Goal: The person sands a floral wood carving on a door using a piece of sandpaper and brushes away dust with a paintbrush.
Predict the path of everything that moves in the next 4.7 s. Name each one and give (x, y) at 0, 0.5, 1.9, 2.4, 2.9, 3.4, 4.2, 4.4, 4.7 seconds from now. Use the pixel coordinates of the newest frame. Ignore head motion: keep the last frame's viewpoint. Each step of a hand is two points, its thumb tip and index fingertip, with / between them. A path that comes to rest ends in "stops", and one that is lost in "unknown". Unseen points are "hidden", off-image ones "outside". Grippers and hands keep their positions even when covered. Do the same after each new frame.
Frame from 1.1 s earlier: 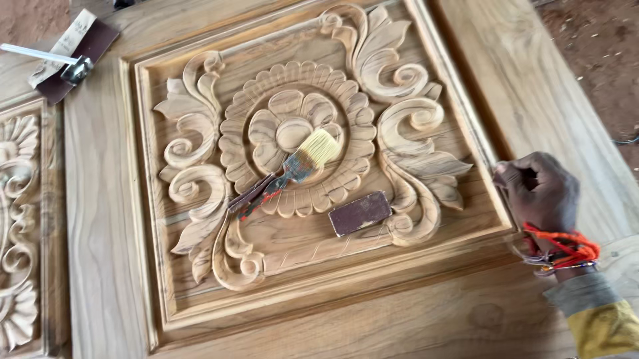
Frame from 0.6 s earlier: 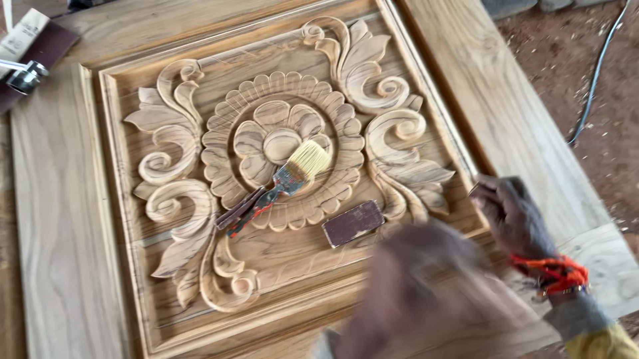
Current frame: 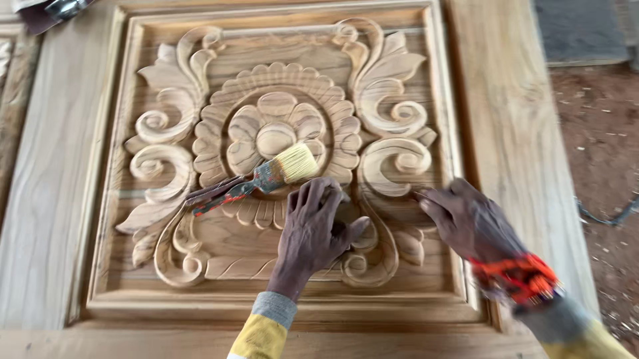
small folded piece of maroon sandpaper: (419, 197) (437, 178) (429, 193) (428, 192) (417, 181) (448, 172) (431, 181) (427, 177) (422, 183)
left hand: (368, 222)/(342, 196) (370, 221)/(343, 196) (365, 220)/(341, 192) (366, 217)/(344, 196) (368, 219)/(345, 192) (366, 220)/(343, 191) (362, 218)/(341, 191) (359, 220)/(338, 189) (354, 219)/(335, 190)
right hand: (427, 204)/(423, 193) (438, 186)/(438, 180) (433, 198)/(426, 187) (428, 187)/(429, 179) (417, 182)/(419, 173) (443, 171)/(446, 171) (425, 157)/(430, 164) stops

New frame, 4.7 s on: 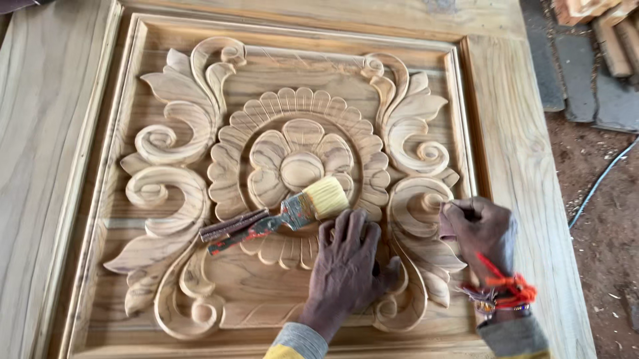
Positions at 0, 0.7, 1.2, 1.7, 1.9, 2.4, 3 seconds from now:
small folded piece of maroon sandpaper: (446, 223) (446, 216) (449, 216) (446, 216) (449, 211) (446, 206) (466, 199)
right hand: (451, 199)/(451, 202) (449, 196)/(448, 198) (451, 193)/(449, 198) (448, 198)/(446, 203) (451, 195)/(449, 200) (446, 192)/(445, 200) (460, 189)/(462, 188)

